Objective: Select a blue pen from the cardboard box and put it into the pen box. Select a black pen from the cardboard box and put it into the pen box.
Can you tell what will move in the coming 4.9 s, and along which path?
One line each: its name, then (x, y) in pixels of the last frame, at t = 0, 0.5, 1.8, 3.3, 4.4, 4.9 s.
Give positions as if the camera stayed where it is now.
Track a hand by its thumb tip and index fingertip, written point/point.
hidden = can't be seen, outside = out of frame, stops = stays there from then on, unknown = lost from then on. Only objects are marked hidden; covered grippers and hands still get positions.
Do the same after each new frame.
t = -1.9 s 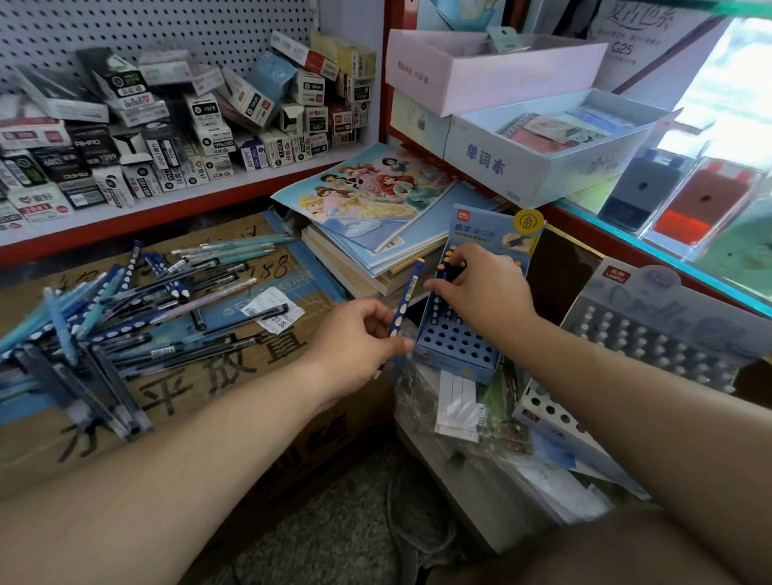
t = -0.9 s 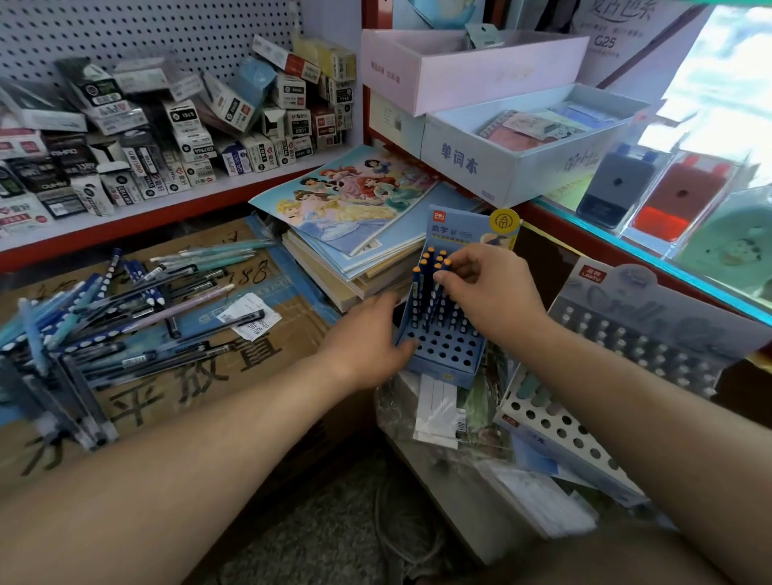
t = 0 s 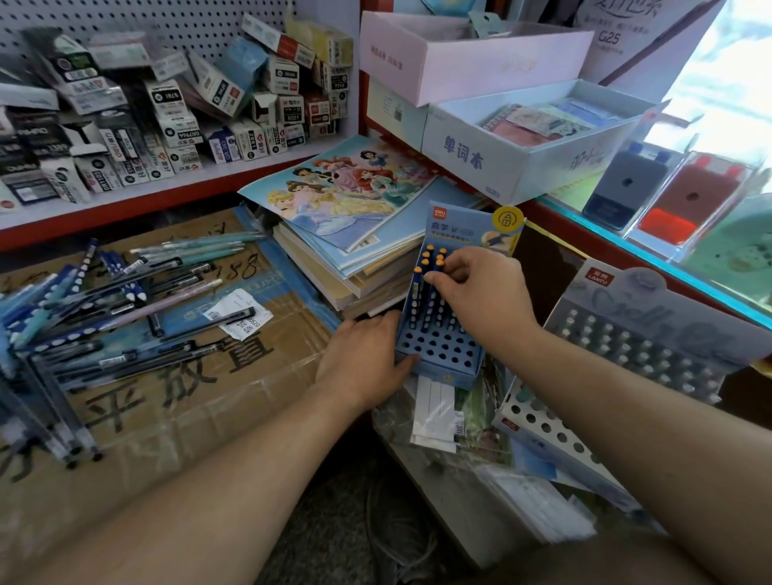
left hand: (419, 349)/(403, 318) (418, 348)/(403, 317) outside outside outside outside
right hand: (429, 268)/(442, 268) (421, 281)/(440, 283) (99, 427)/(105, 304) (14, 426)/(49, 398) outside (139, 371)/(146, 353)

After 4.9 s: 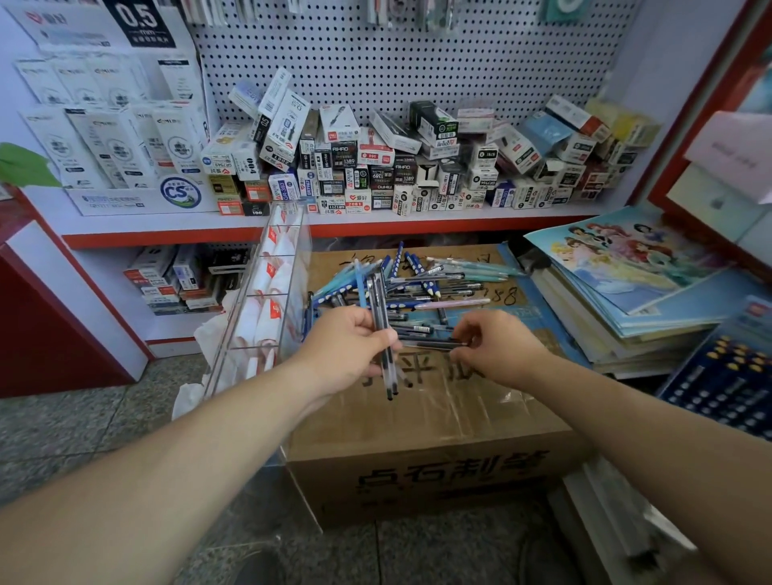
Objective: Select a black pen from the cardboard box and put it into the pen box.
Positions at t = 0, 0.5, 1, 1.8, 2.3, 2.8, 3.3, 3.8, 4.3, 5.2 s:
bunch of black pens: (382, 332) (386, 333) (387, 326) (395, 330) (393, 326) (410, 334) (415, 340) (415, 338) (427, 337) outside
black gel pen: (432, 344) (440, 353) (463, 311) hidden hidden hidden hidden hidden hidden hidden
black gel pen: hidden hidden hidden (438, 340) (433, 317) (432, 326) hidden hidden hidden hidden
black gel pen: hidden hidden hidden hidden hidden hidden (455, 329) (464, 335) (487, 326) outside
left hand: (390, 330)/(389, 335) (398, 337)/(400, 331) (396, 327)/(406, 322) (403, 339)/(409, 330) (393, 334)/(406, 328) (416, 343)/(428, 328) (420, 354)/(426, 341) (420, 352)/(427, 337) (434, 349)/(440, 336) outside
right hand: (451, 348)/(454, 337) (471, 355)/(470, 354) (469, 272)/(476, 293) (451, 348)/(454, 334) (464, 294)/(464, 305) (440, 294)/(445, 304) (459, 305)/(467, 307) (486, 348)/(492, 341) (498, 317)/(504, 316) outside

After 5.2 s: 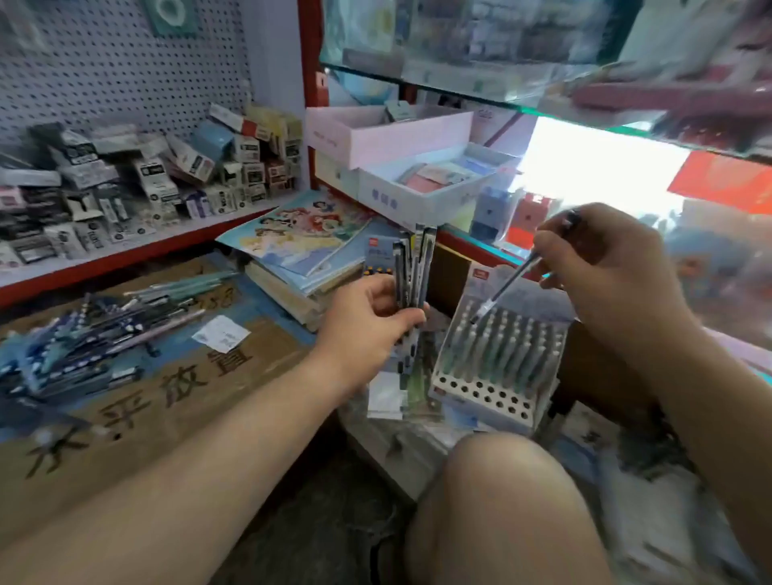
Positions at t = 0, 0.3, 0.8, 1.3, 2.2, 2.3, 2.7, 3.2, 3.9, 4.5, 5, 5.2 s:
bunch of black pens: (413, 289) (619, 292) (700, 423) (698, 449) (709, 446) (668, 427) (656, 428) (678, 435) (663, 432) (665, 434) (715, 457) (720, 460)
black gel pen: (521, 270) outside (762, 475) (725, 463) hidden hidden hidden hidden hidden hidden hidden hidden
black gel pen: hidden hidden hidden hidden outside (767, 468) (712, 463) hidden hidden hidden hidden hidden
black gel pen: hidden hidden hidden hidden hidden hidden hidden hidden (720, 466) (701, 473) hidden hidden
left hand: (420, 314)/(424, 294) (620, 332)/(632, 311) (707, 458)/(722, 444) (702, 487)/(715, 465) (704, 481)/(717, 455) (679, 460)/(692, 445) (666, 458)/(680, 442) (681, 465)/(698, 449) (673, 459)/(679, 446) (676, 462)/(671, 439) (724, 494)/(735, 471) (733, 490)/(740, 466)
right hand: (534, 236)/(537, 236) outside (771, 460)/(770, 451) (725, 449)/(749, 437) outside outside (715, 442)/(720, 432) (713, 445)/(705, 424) (738, 446)/(738, 429) (702, 459)/(704, 433) (746, 440)/(742, 416) (765, 438)/(770, 429)

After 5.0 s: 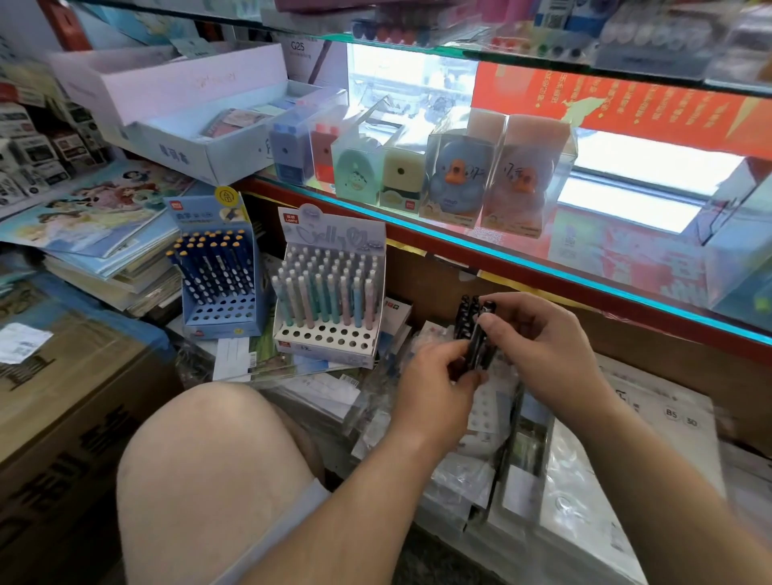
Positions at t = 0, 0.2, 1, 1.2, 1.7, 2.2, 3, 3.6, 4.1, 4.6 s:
black gel pen: hidden (497, 330) (485, 360) (484, 361) hidden hidden hidden hidden hidden hidden
black gel pen: hidden hidden (464, 345) (465, 339) (500, 341) (500, 356) hidden hidden hidden hidden
left hand: (481, 366)/(489, 345) (485, 361)/(490, 340) (465, 355)/(460, 346) (464, 353)/(460, 342) (494, 361)/(493, 348) (490, 414)/(469, 379) (452, 350)/(415, 287) outside outside outside
right hand: (482, 317)/(480, 297) (491, 311)/(494, 303) (483, 348)/(490, 334) (479, 351)/(494, 335) (502, 317)/(507, 307) (510, 329)/(514, 323) (471, 350)/(485, 291) (78, 364)/(69, 235) outside outside

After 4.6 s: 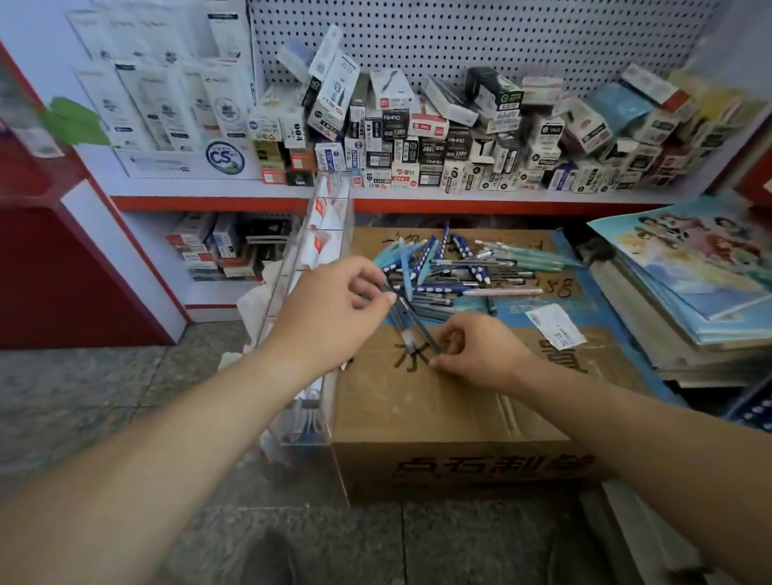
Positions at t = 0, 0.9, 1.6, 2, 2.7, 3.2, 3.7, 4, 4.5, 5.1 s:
bunch of black pens: (399, 316) (333, 265) (340, 267) (340, 256) (341, 268) (360, 260) (365, 266) (367, 266) (374, 269) (431, 296)
black gel pen: (421, 327) (388, 309) (388, 283) (346, 263) hidden hidden hidden hidden hidden hidden
black gel pen: hidden hidden hidden hidden (407, 290) (369, 259) hidden hidden hidden hidden
black gel pen: hidden hidden hidden hidden hidden hidden (429, 314) (431, 323) (453, 302) (444, 290)
left hand: (394, 292)/(388, 284) (342, 272)/(334, 257) (351, 274)/(344, 260) (360, 274)/(341, 257) (354, 278)/(351, 263) (377, 275)/(369, 258) (379, 277)/(367, 259) (381, 277)/(365, 256) (387, 282)/(385, 267) (438, 315)/(447, 291)
right hand: (427, 361)/(438, 344) (389, 315)/(401, 321) (398, 295)/(407, 316) (360, 306)/(367, 319) (419, 317)/(423, 329) (380, 302)/(382, 306) (455, 316)/(456, 314) (453, 331)/(459, 329) (462, 269)/(470, 286) (451, 236)/(450, 253)

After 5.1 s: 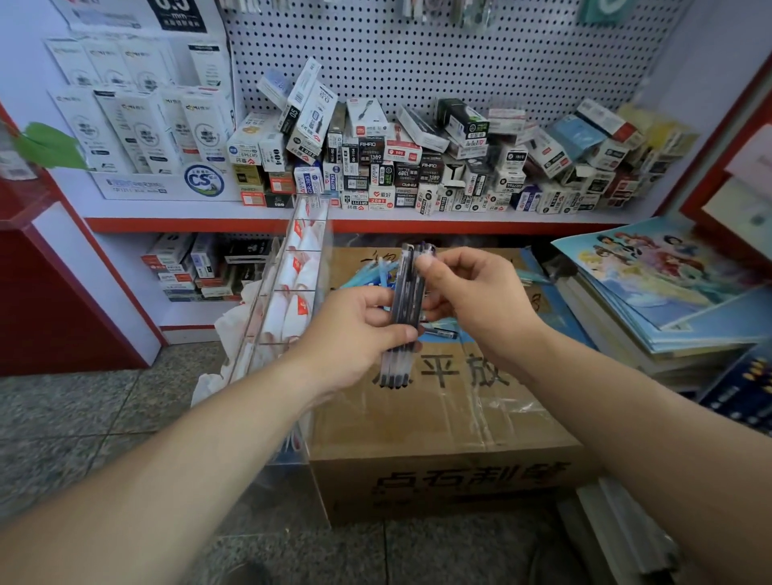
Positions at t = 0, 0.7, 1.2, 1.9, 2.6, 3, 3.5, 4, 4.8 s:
bunch of black pens: (405, 314) (378, 301) (450, 311) outside outside outside hidden hidden outside
black gel pen: hidden (419, 338) (530, 334) hidden hidden outside hidden hidden hidden
left hand: (412, 332)/(420, 309) (390, 316)/(390, 294) (459, 328)/(460, 302) outside unknown
right hand: (422, 257)/(422, 273) (443, 340)/(444, 342) (549, 311)/(551, 320) unknown

